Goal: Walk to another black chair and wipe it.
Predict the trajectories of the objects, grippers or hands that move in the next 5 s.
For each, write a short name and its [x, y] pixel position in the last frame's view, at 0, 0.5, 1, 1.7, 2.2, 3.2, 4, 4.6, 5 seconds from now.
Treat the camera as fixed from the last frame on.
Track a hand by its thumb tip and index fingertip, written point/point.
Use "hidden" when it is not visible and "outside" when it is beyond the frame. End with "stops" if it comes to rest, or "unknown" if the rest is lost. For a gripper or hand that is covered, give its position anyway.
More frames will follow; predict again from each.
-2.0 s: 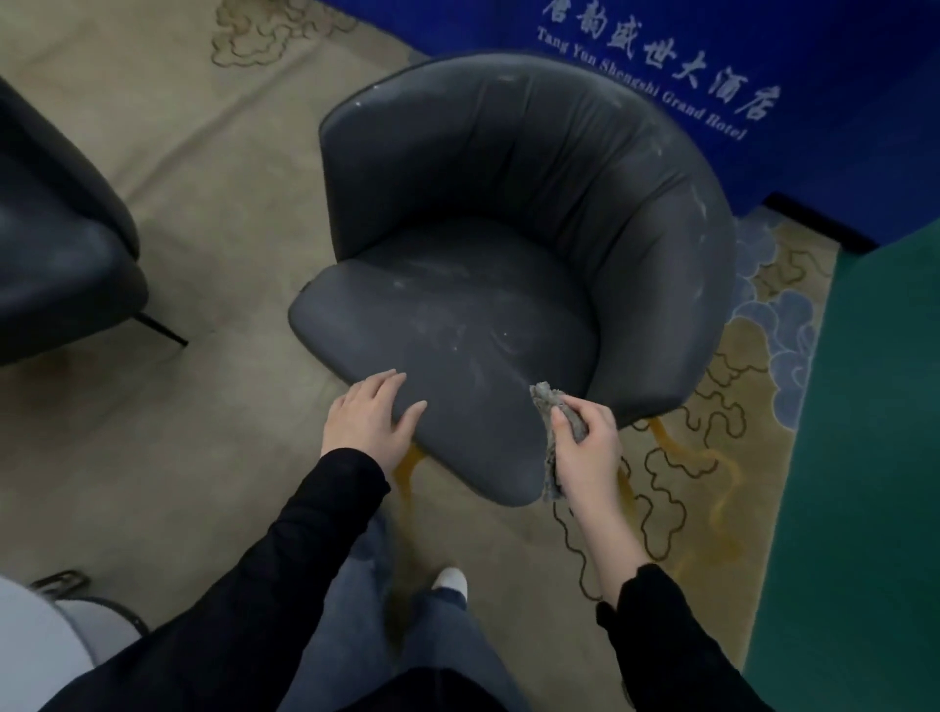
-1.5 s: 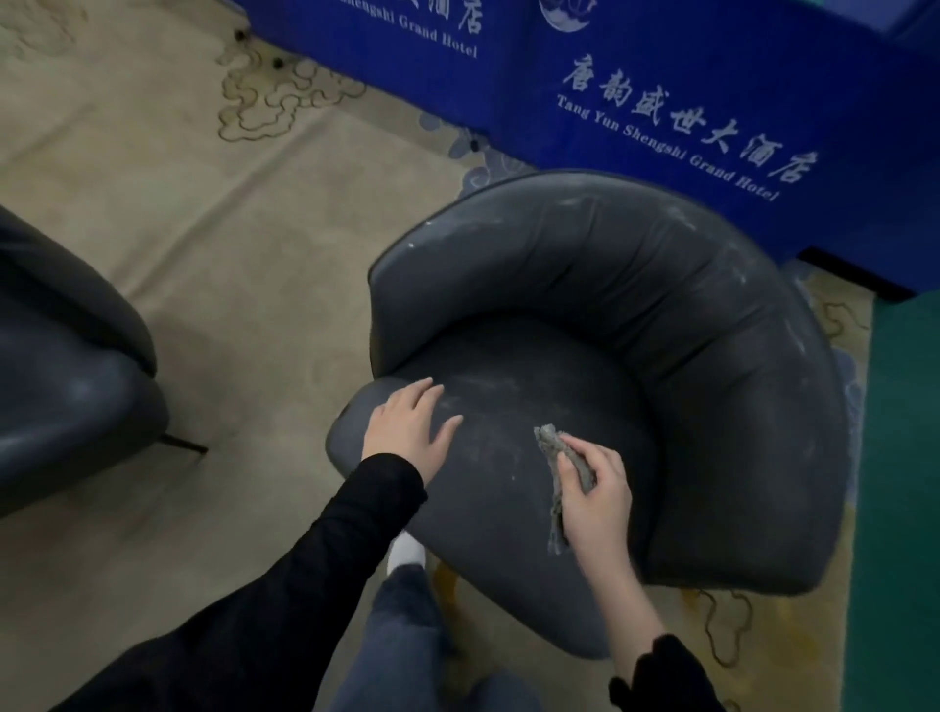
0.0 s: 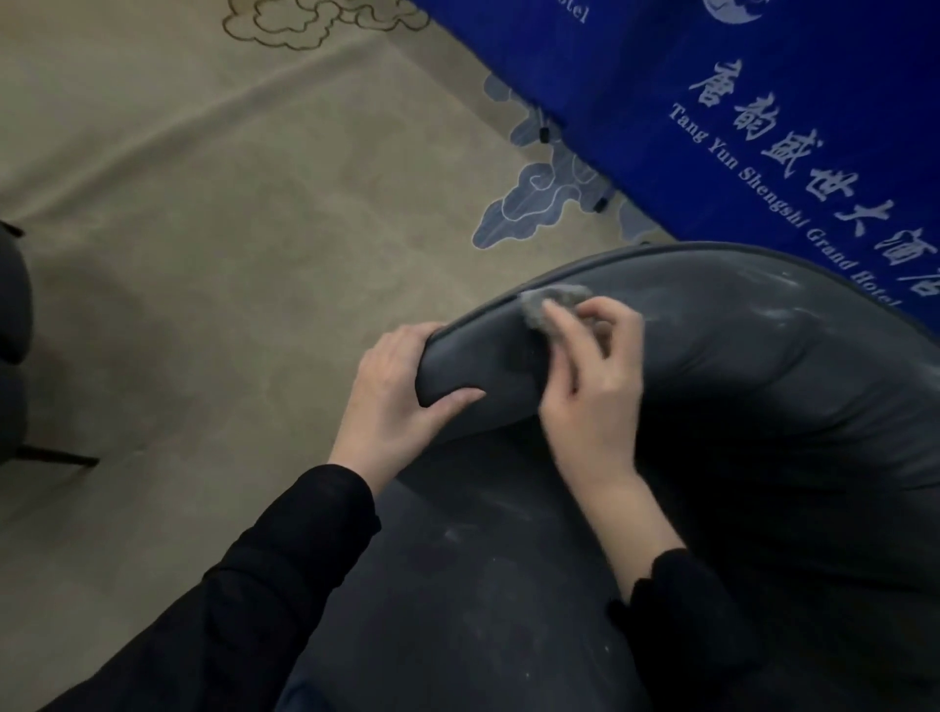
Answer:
small gray cleaning cloth: [552, 305] [551, 292] [512, 299] [561, 259] [589, 316] [623, 287] [731, 265] [686, 263] [752, 251]
left hand: [481, 386]/[450, 331] [478, 387]/[449, 331] [479, 388]/[447, 334] [479, 388]/[448, 334] [480, 392]/[448, 336] [574, 361]/[550, 266] [573, 357]/[544, 272] [572, 362]/[541, 275] [704, 313]/[688, 217]
right hand: [564, 336]/[554, 304] [577, 312]/[560, 288] [542, 325]/[521, 300] [572, 275]/[560, 254] [594, 345]/[597, 319] [635, 314]/[632, 289] [742, 280]/[739, 259] [697, 283]/[697, 258] [754, 282]/[758, 258]

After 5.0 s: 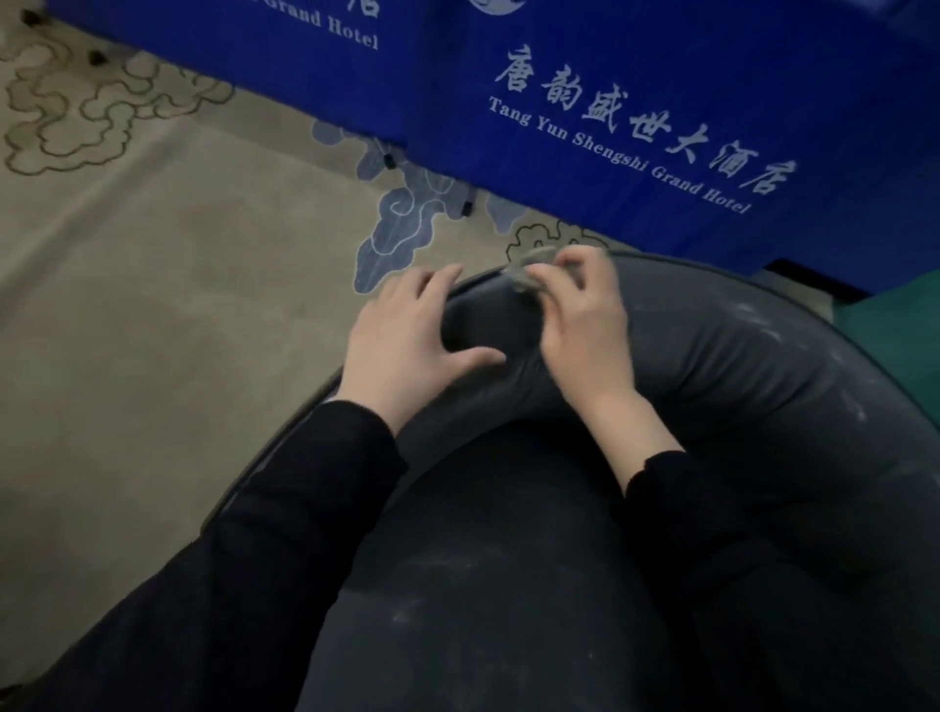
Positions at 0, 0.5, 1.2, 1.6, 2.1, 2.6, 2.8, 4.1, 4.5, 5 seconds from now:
small gray cleaning cloth: [530, 269] [537, 259] [600, 352] [610, 293] [617, 337] [640, 350] [702, 279] [833, 332] [792, 330] [801, 369]
left hand: [503, 349]/[458, 259] [514, 332]/[483, 266] [515, 330]/[479, 266] [518, 330]/[482, 263] [518, 331]/[482, 265] [578, 316]/[531, 245] [647, 328]/[625, 234] [647, 331]/[616, 245] [651, 332]/[616, 246] [755, 371]/[756, 272]
right hand: [544, 296]/[538, 272] [552, 283]/[548, 258] [608, 370]/[604, 346] [616, 318]/[617, 289] [618, 359]/[626, 338] [645, 366]/[652, 352] [704, 285]/[711, 274] [838, 335]/[849, 328] [798, 350]/[808, 335] [799, 386]/[812, 370]

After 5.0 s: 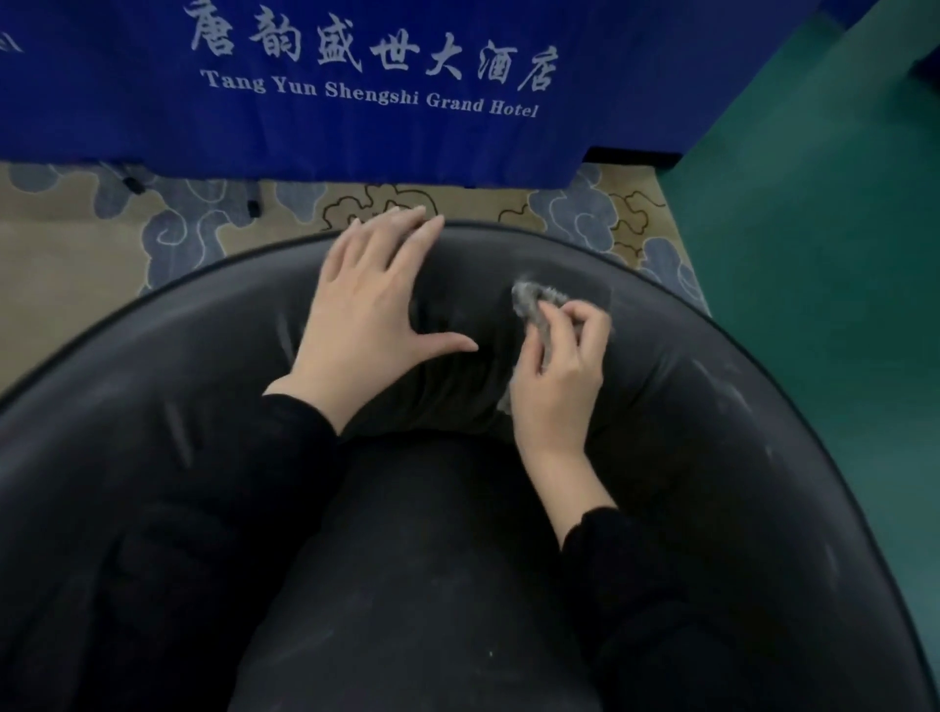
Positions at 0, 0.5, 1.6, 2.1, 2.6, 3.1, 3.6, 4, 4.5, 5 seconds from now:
small gray cleaning cloth: [533, 307] [534, 357] [605, 285] [634, 283] [650, 288] [676, 322] [700, 330] [669, 344] [654, 367] [630, 273]
left hand: [471, 337]/[432, 218] [439, 305]/[427, 230] [526, 335]/[511, 249] [522, 334]/[515, 249] [524, 334]/[515, 249] [558, 353]/[548, 257] [610, 376]/[609, 276] [608, 376]/[609, 275] [608, 377]/[608, 277] [612, 380]/[584, 256]
right hand: [537, 327]/[544, 303] [538, 378]/[544, 347] [608, 307]/[614, 281] [646, 289]/[646, 269] [660, 300]/[658, 281] [688, 336]/[691, 317] [712, 344]/[711, 324] [679, 364]/[678, 341] [664, 386]/[664, 363] [638, 255]/[629, 239]

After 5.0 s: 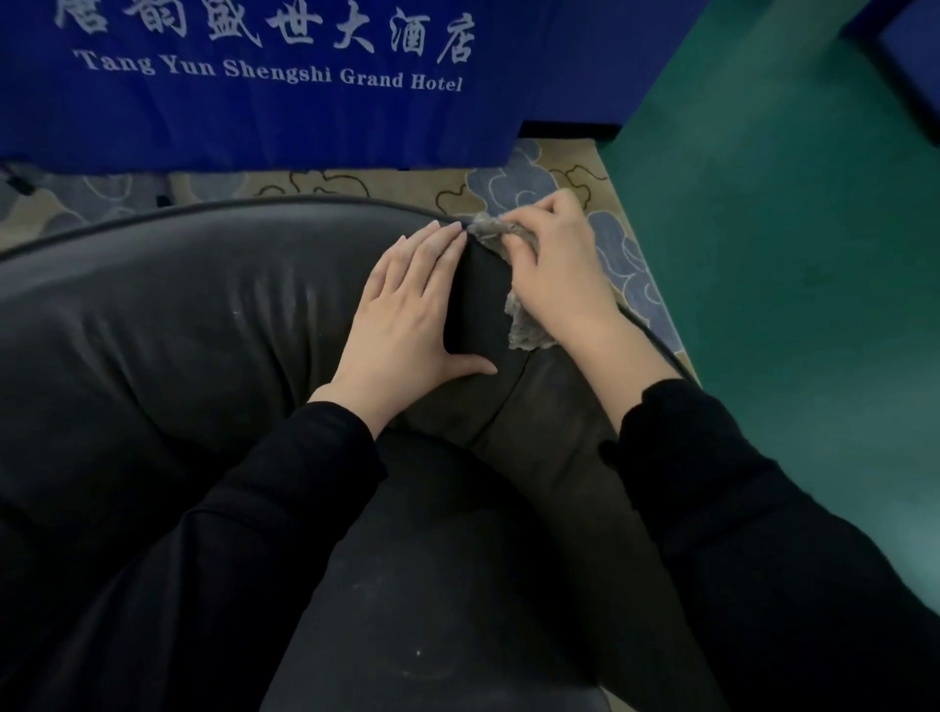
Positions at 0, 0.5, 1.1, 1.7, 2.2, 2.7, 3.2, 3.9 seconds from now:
small gray cleaning cloth: [504, 244] [526, 250] [602, 303] [612, 320] [612, 369] [601, 295] [616, 315] [580, 287]
left hand: [494, 361]/[450, 228] [492, 360]/[454, 234] [533, 380]/[515, 240] [554, 391]/[540, 261] stops
right hand: [506, 224]/[500, 207] [533, 229]/[532, 217] [609, 290]/[608, 274] [623, 329]/[622, 309] [624, 389]/[624, 367] [611, 271]/[602, 257] [621, 296]/[615, 281] [588, 269]/[586, 252]

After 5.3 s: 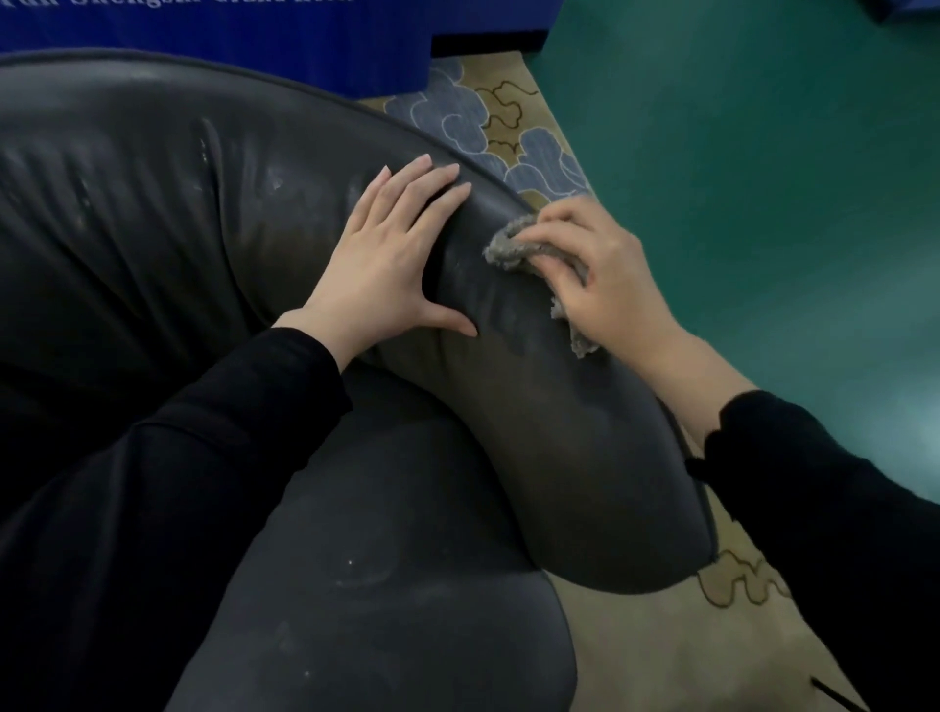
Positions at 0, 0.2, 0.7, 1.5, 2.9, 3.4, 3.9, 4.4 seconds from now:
small gray cleaning cloth: [519, 250] [524, 379] [578, 391] [640, 468] [367, 564] [265, 634] [58, 602] outside
left hand: [478, 324]/[455, 181] [486, 332]/[462, 185] [544, 388]/[529, 254] [566, 455]/[574, 318] [265, 566]/[220, 489] outside outside outside
right hand: [535, 253]/[523, 240] [545, 373]/[530, 366] [600, 401]/[587, 380] [651, 491]/[655, 469] [380, 576]/[375, 553] [284, 637]/[269, 627] [82, 593]/[60, 587] [116, 697]/[99, 702]

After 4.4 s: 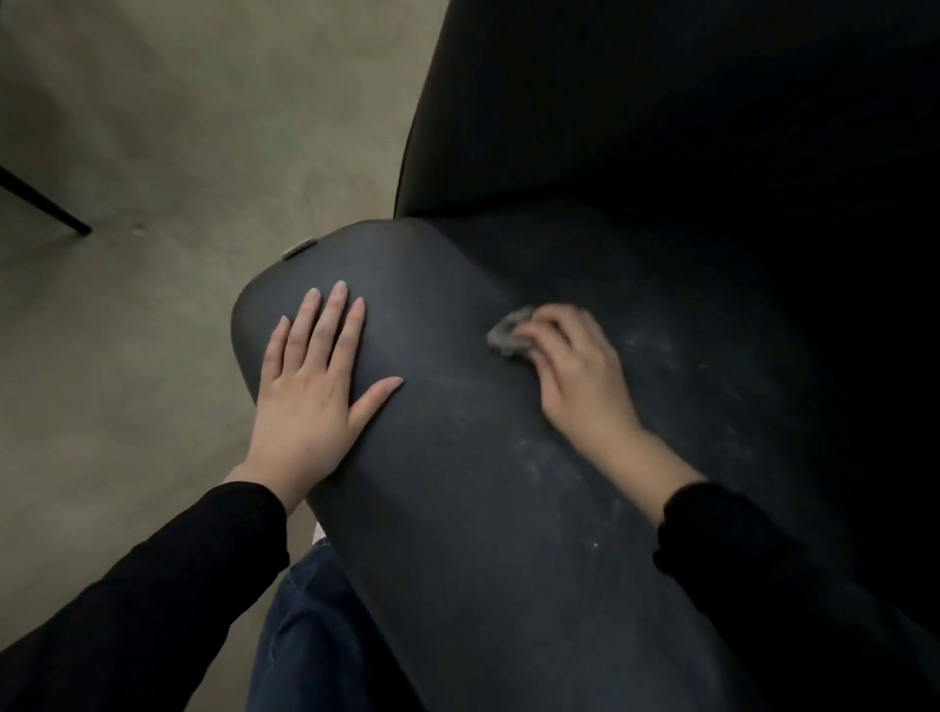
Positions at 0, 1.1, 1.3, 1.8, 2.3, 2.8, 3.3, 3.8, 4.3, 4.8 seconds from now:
small gray cleaning cloth: [513, 332] [536, 217] [420, 265] [499, 288] [443, 449] [487, 419] [653, 287] [633, 340] [542, 463] [688, 331]
left hand: [393, 368]/[350, 300] [357, 364]/[313, 295] [350, 365]/[311, 300] [346, 366]/[312, 299] [347, 366]/[310, 301] [402, 361]/[373, 291] [506, 343]/[486, 276] [534, 341]/[517, 276] [533, 340]/[517, 275] [605, 336]/[596, 274]
right hand: [536, 346]/[525, 331] [554, 219]/[545, 209] [443, 272]/[433, 263] [523, 296]/[511, 287] [481, 449]/[457, 439] [518, 439]/[500, 414] [671, 305]/[663, 291] [659, 350]/[641, 345] [566, 484]/[552, 462] [699, 352]/[697, 343]

